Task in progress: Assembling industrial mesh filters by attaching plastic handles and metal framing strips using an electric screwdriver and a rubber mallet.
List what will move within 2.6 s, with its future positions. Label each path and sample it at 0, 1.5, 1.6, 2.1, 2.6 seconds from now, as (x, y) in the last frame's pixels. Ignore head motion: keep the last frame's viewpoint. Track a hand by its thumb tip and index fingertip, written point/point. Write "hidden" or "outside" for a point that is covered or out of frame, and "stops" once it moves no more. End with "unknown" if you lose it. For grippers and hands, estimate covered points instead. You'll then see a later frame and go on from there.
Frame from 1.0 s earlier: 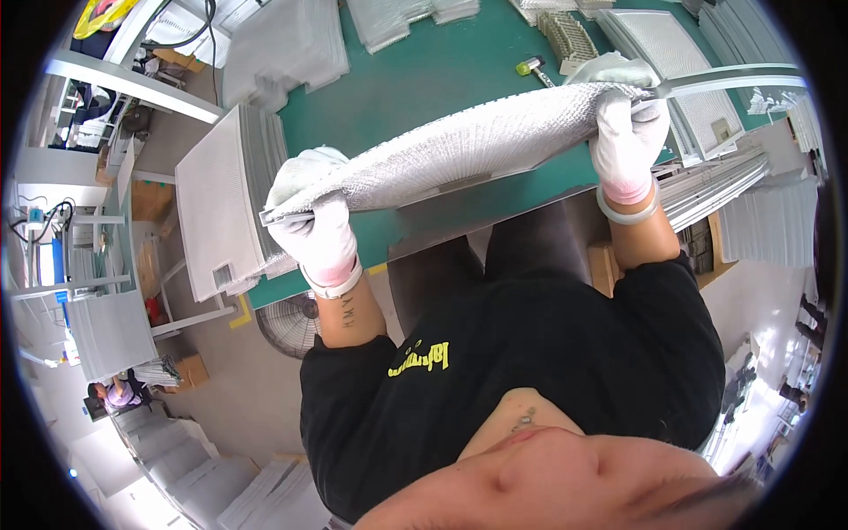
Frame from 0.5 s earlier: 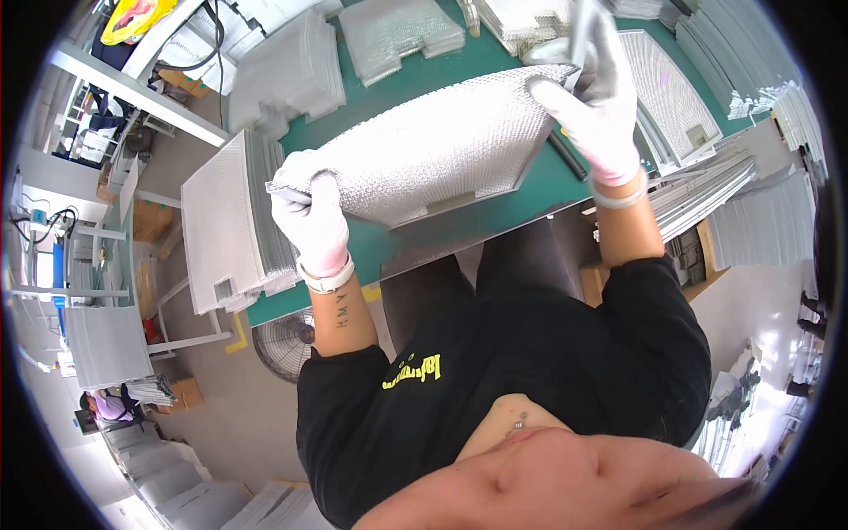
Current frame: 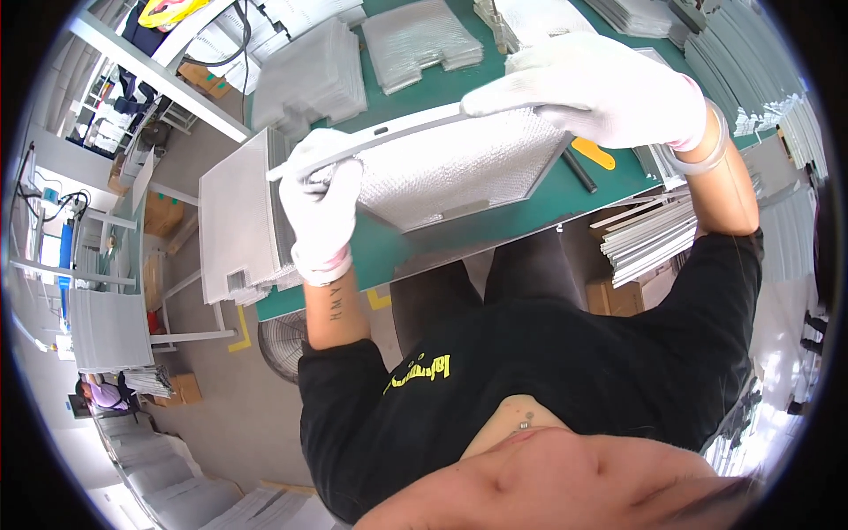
metal-framed mesh filter: (444, 166) (411, 141) (400, 131) (384, 149) (385, 146)
rubber mallet with yellow-green head: (572, 162) (572, 162) (561, 143) (596, 128) (577, 99)
left hand: (351, 162)/(345, 144) (295, 127)/(271, 111) (355, 105)/(359, 68) (527, 130)/(505, 70) (512, 104)/(488, 55)
right hand: (538, 100)/(500, 79) (578, 80)/(565, 61) (570, 154)/(569, 131) (610, 172)/(602, 134) (631, 156)/(604, 106)

